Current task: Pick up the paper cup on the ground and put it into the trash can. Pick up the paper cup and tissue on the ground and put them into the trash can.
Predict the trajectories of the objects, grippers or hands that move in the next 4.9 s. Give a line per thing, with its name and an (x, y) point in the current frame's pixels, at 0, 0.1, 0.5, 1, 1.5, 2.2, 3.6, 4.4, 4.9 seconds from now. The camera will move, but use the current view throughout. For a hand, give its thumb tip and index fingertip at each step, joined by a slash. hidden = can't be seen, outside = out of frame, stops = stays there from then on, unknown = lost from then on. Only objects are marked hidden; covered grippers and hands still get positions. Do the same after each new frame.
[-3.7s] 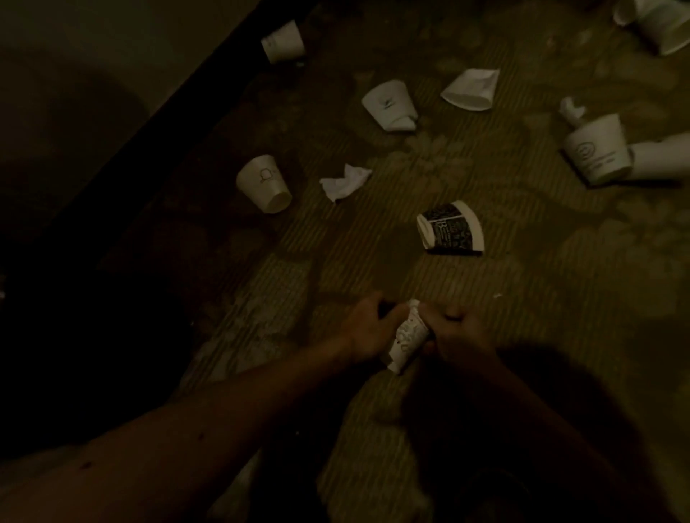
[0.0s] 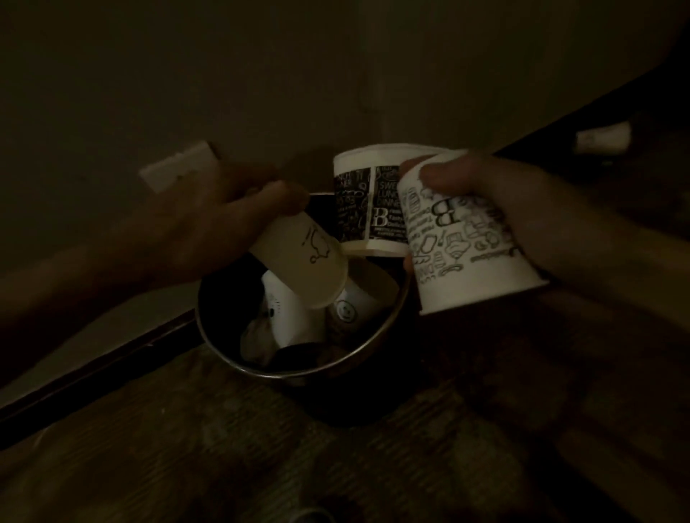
white doodle-print paper cup: hidden (414, 252) (353, 251) (321, 233) (304, 316) (339, 298) hidden hidden hidden
black patterned paper cup: hidden (352, 209) (306, 217) (291, 227) (291, 227) hidden hidden hidden hidden
paper cup with apple drawing: (303, 257) (297, 242) (306, 264) (262, 259) hidden hidden hidden hidden hidden
crumpled white tissue: (653, 307) (653, 307) (653, 307) (653, 307) (653, 307) (653, 307) outside hidden hidden
left hand: (299, 180)/(289, 194) (284, 188)/(281, 196) (301, 228)/(292, 225) (253, 170)/(286, 142) (287, 311)/(304, 276) (612, 163)/(555, 193) outside outside outside

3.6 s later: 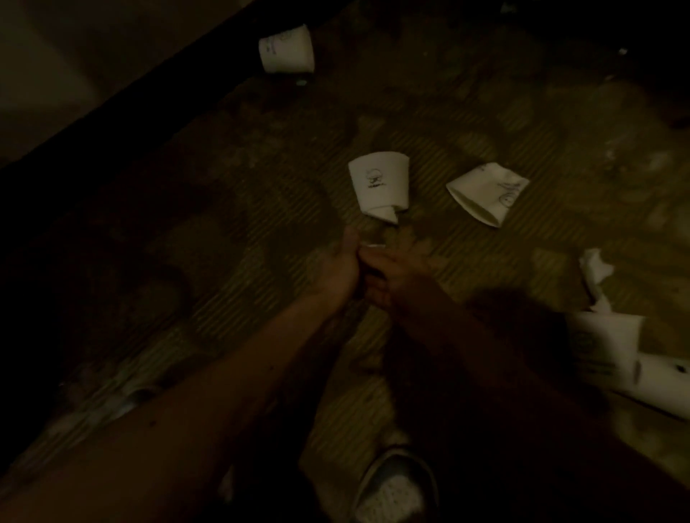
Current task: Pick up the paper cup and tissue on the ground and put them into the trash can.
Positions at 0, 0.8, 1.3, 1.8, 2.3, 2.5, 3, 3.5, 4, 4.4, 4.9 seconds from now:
crumpled white tissue: (373, 246) hidden hidden (449, 271) hidden hidden hidden hidden hidden hidden hidden
twisted strip of white tissue: (595, 275) (581, 267) (556, 270) (492, 239) (421, 232) (394, 229) hidden hidden hidden hidden hidden
flattened paper cup with cartoon logo: (379, 184) (379, 184) (379, 184) (379, 184) (379, 184) (379, 184) (377, 182) (413, 201) (433, 215) (420, 219) (437, 219)
crushed smiley paper cup: (488, 193) (488, 193) (488, 193) (488, 193) (488, 193) (488, 193) (488, 193) (488, 193) (488, 193) (485, 184) (492, 243)
left hand: (349, 225)/(379, 250) (503, 251)/(512, 275) (477, 232)/(498, 273) (449, 193)/(495, 241) (413, 218)/(433, 247) (384, 209)/(405, 238) (347, 200)/(354, 225) (344, 170)/(326, 200) (447, 202)/(433, 205) (434, 207)/(415, 205) (464, 215)/(448, 212)
right hand: (360, 259)/(349, 258) (576, 265)/(574, 261) (559, 261)/(557, 265) (533, 231)/(496, 230) (433, 232)/(409, 247) (403, 213)/(374, 238) (390, 189)/(406, 211) (401, 209)/(408, 211) (462, 218)/(455, 223) (483, 197)/(496, 208) (485, 255)/(489, 253)

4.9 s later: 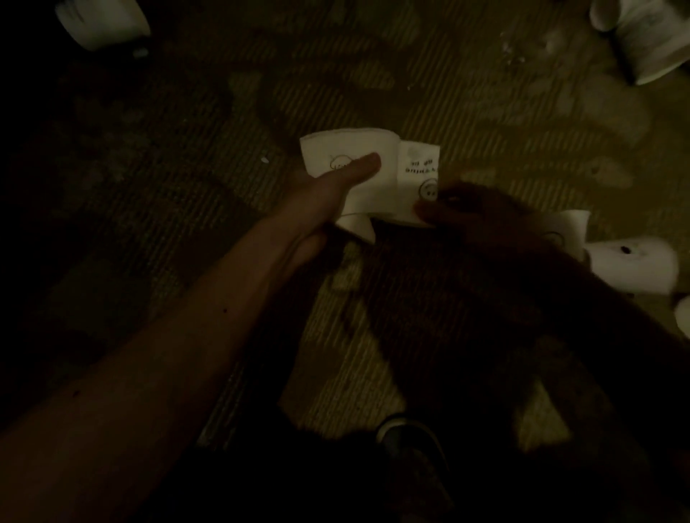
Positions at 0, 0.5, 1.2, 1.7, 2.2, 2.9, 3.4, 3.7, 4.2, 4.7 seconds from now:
flattened paper cup with cartoon logo: (353, 175) (455, 223) (365, 180) hidden hidden outside hidden hidden hidden hidden
crushed smiley paper cup: (416, 183) (501, 248) (398, 230) hidden hidden hidden hidden hidden hidden hidden
smiley paper cup: (561, 232) (551, 246) (467, 192) hidden hidden hidden hidden hidden hidden hidden
smiley paper cup with slogan: (103, 22) (103, 22) (103, 22) (103, 22) (103, 22) (103, 22) (103, 22) (103, 22) (115, 20) (143, 48)
left hand: (378, 163)/(362, 163) (473, 218)/(464, 205) (382, 180)/(363, 161) unknown
right hand: (414, 199)/(418, 194) (547, 224)/(561, 217) (461, 204)/(485, 172) unknown

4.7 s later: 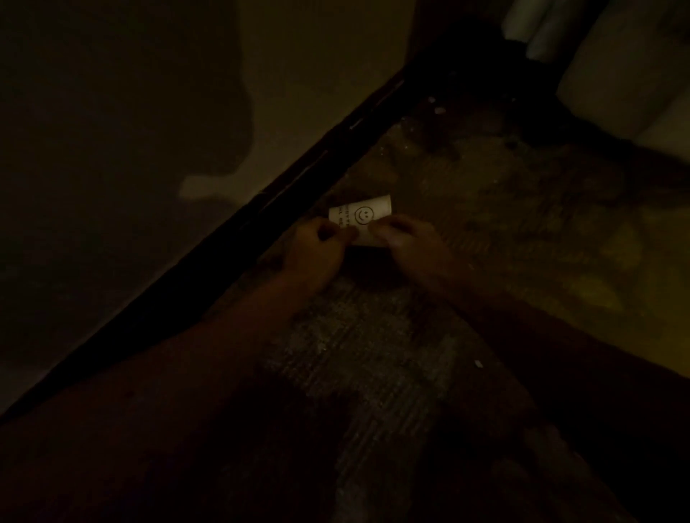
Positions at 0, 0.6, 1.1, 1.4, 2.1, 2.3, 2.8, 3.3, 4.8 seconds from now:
smiley paper cup with slogan: (361, 219) (516, 469) outside outside outside outside outside outside hidden
left hand: (349, 225)/(341, 227) (558, 449)/(521, 404) outside outside outside outside outside outside unknown
right hand: (370, 225)/(365, 225) (557, 463)/(545, 471) outside outside outside outside outside outside unknown

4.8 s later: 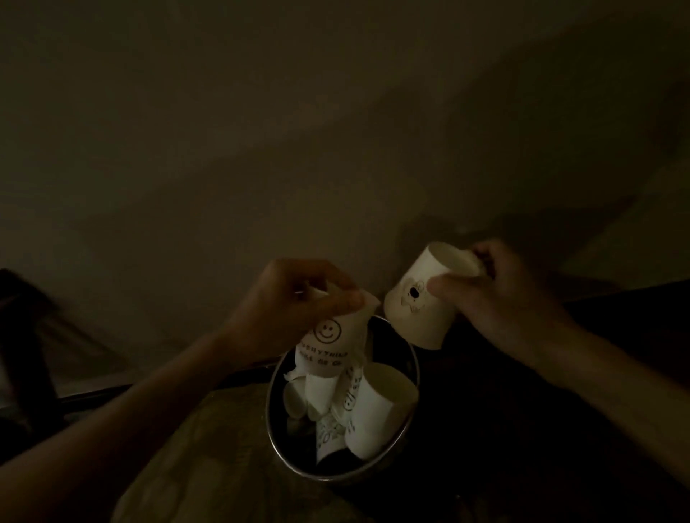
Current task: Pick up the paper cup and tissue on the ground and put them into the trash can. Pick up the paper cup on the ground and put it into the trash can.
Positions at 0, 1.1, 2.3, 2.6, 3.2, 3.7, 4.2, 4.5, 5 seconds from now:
smiley paper cup with slogan: (331, 336) (308, 400) (293, 416) hidden hidden hidden hidden hidden hidden
paper cup with bear face: (430, 294) (381, 340) hidden hidden hidden hidden hidden hidden hidden
left hand: (362, 293)/(362, 288) (298, 367)/(310, 376) (327, 331)/(333, 335) (626, 298)/(574, 315) unknown
right hand: (422, 279)/(446, 256) (364, 359)/(389, 332) (372, 340)/(367, 340) (657, 341)/(687, 336) unknown

